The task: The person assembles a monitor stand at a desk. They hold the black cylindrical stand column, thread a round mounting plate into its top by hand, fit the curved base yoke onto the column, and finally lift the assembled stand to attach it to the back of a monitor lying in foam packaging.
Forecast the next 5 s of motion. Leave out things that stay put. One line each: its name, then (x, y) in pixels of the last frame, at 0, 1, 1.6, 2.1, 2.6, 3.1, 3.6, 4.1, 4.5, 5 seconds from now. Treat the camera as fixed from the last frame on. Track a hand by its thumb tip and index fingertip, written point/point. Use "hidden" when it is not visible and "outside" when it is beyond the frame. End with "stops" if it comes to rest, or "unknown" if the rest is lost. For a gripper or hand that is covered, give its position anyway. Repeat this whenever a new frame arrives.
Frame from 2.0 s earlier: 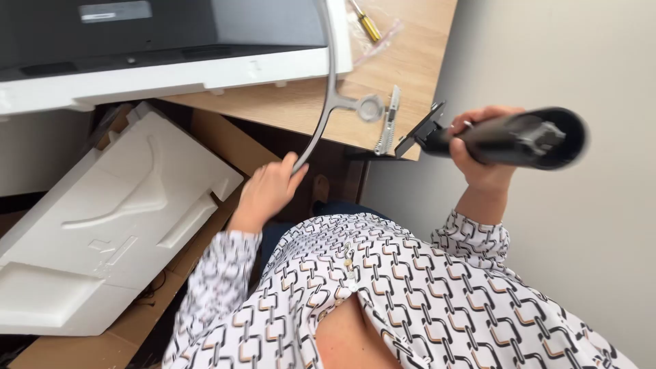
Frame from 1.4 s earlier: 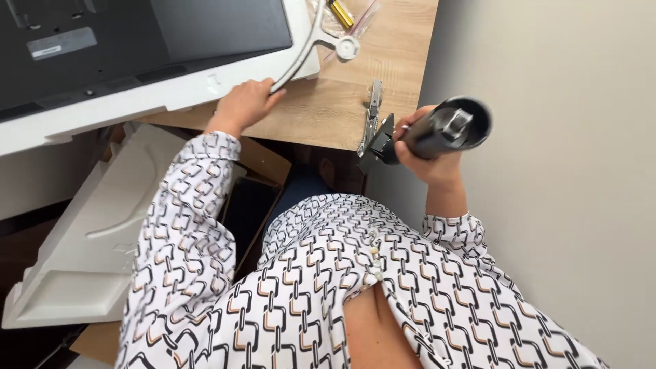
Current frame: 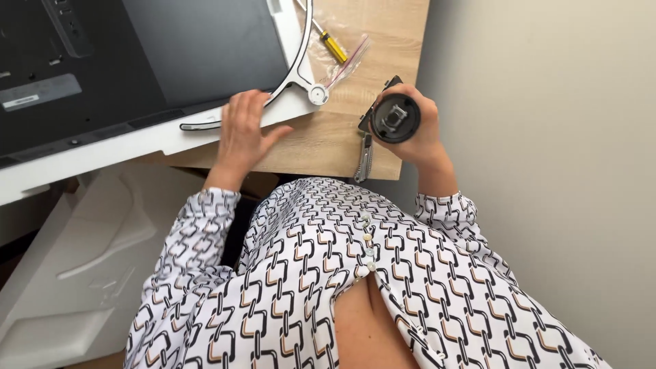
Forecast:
black cylindrical stand column with mounting plate: (392, 115) (320, 188) (251, 189) (241, 189) (241, 194) (239, 193) (223, 192) (229, 185) (235, 185) (239, 187)
curved stand base: (294, 74) (270, 111) stops
small thumb screw: (394, 119) (380, 179) (333, 157) (334, 160) (331, 163) (329, 166) (326, 162) hidden hidden hidden
left hand: (291, 131)/(267, 94) (360, 190)/(347, 171) (303, 166)/(296, 157) (290, 167)/(295, 163) (292, 174)/(291, 168) (291, 174)/(289, 167) (277, 166)/(282, 161) (282, 164)/(285, 161) (285, 171)/(288, 161) (294, 173)/(286, 164)
right hand: (370, 125)/(384, 99) (396, 176)/(399, 169) (333, 167)/(336, 157) (338, 169)/(333, 156) (330, 168)/(323, 158) (328, 167)/(336, 162) (327, 166)/(324, 159) stops

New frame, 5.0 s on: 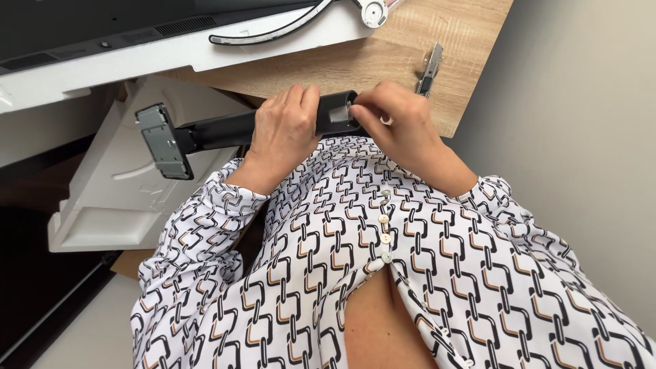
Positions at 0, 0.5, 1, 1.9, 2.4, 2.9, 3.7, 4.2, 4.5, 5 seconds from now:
black cylindrical stand column with mounting plate: (254, 126) (261, 128) (264, 135) (263, 142) stops
left hand: (318, 119)/(309, 107) (323, 120)/(306, 108) (320, 124)/(311, 114) (324, 131)/(311, 118) (322, 137)/(314, 120) stops
right hand: (355, 110)/(360, 105) (345, 121)/(351, 110) (348, 126)/(351, 117) (349, 123)/(350, 107) (352, 123)/(358, 112) (357, 130)/(353, 121) (355, 127)/(356, 121) (355, 130)/(358, 124) (357, 126)/(357, 119) (356, 128)/(356, 111)

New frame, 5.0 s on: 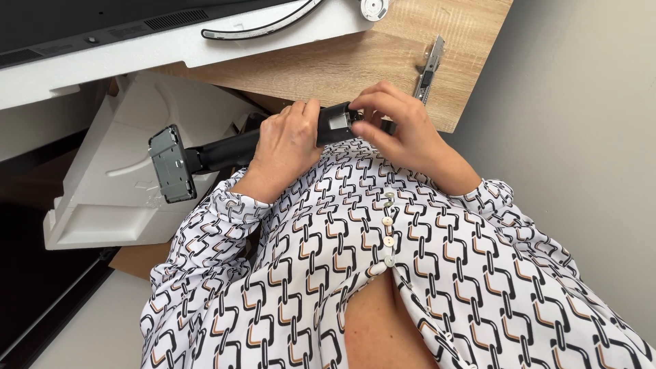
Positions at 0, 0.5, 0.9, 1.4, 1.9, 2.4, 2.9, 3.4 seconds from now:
black cylindrical stand column with mounting plate: (260, 144) (262, 146) (276, 157) outside outside (482, 7) outside outside
curved stand base: (314, 4) (314, 4) (314, 4) (314, 4) (314, 4) (314, 4) (314, 4) outside
left hand: (319, 135)/(312, 120) (321, 136)/(312, 122) (333, 158)/(321, 139) outside outside outside outside outside
right hand: (354, 127)/(354, 109) (363, 129)/(357, 126) (382, 116)/(380, 118) (338, 133)/(330, 138) (343, 98)/(346, 51) (439, 51)/outside outside outside

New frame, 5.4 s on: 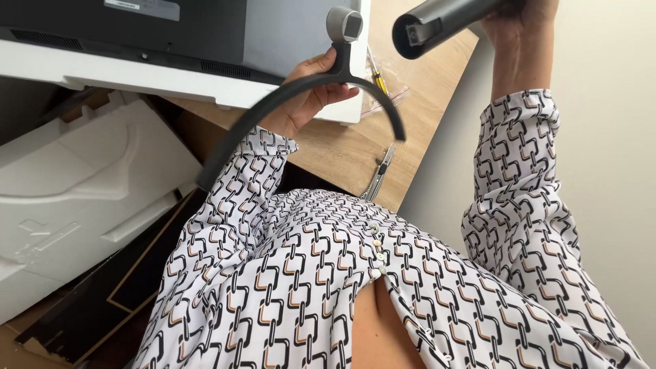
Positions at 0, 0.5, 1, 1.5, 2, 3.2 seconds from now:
curved stand base: (338, 76) (355, 80) (334, 48) (341, 45) (334, 45) (337, 48)
left hand: (331, 47)/(343, 67) (337, 57)/(353, 70) (330, 26)/(351, 34) (360, 33)/(361, 13) (354, 44)/(354, 26) (338, 47)/(346, 29)

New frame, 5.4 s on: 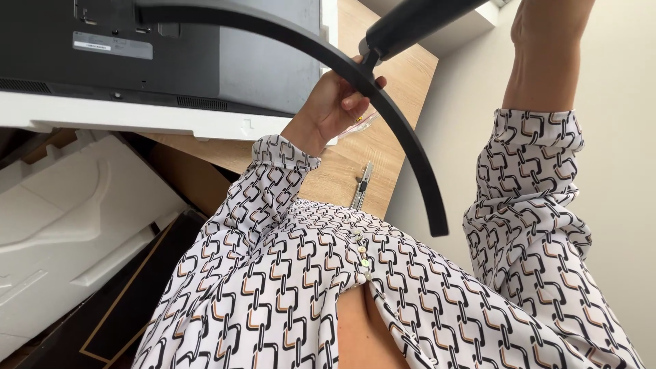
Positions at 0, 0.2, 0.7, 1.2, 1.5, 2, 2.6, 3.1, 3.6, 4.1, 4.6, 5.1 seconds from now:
black cylindrical stand column with mounting plate: (425, 17) (428, 16) (447, 16) (429, 38) (400, 54) (401, 74) (405, 110) (422, 152) (397, 142) (394, 139) stops
curved stand base: (361, 78) (363, 79) (351, 84) (319, 62) (310, 70) (339, 92) (361, 115) (388, 143) (377, 136) (377, 135) (370, 129) (372, 132)
small thumb screw: hidden hidden hidden hidden hidden hidden hidden hidden (453, 128) (471, 127) (487, 193) (464, 161)
left hand: (356, 61)/(375, 65) (358, 60)/(373, 71) (352, 71)/(367, 86) (314, 42)/(323, 41) (320, 49)/(317, 21) (395, 76)/(365, 52) (428, 116)/(418, 93) (426, 170)/(432, 134) (416, 149)/(421, 123) (412, 148)/(414, 120) (407, 151)/(407, 124) (409, 147)/(412, 122)
right hand: outside outside outside/(493, 1) (434, 60)/(463, 20) (418, 86)/(440, 50) (409, 106)/(421, 69) (430, 154)/(440, 147) (481, 145)/(490, 142) (458, 127)/(458, 116) (473, 127)/(471, 124) (493, 182)/(484, 179) (432, 123)/(436, 120)

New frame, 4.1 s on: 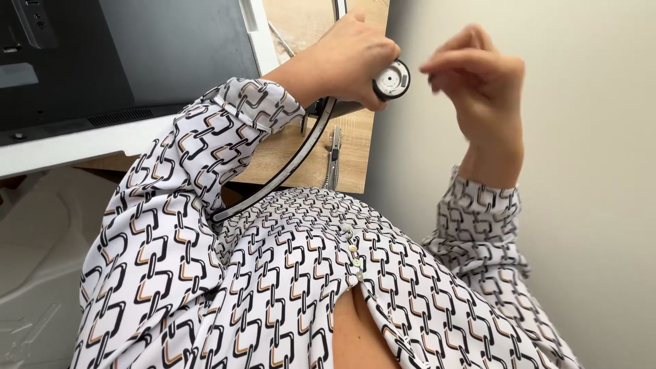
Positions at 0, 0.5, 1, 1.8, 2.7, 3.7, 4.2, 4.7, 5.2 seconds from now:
curved stand base: (331, 99) (321, 96) (324, 98) (334, 98) (335, 97) (339, 91) stops
small thumb screw: (430, 79) (456, 169) (428, 125) (398, 77) (394, 76) (397, 72) stops
left hand: (374, 107)/(369, 73) (368, 112)/(362, 79) (371, 106)/(368, 75) (376, 105)/(379, 78) (374, 106)/(383, 76) (378, 100)/(375, 71) stops
right hand: (433, 77)/(430, 75) (462, 153)/(451, 153) (388, 76)/(391, 73) (402, 76)/(396, 68) (400, 69)/(395, 60) (409, 68)/(401, 67) (407, 64)/(401, 66) (412, 62)/(400, 57) (402, 63)/(401, 61)

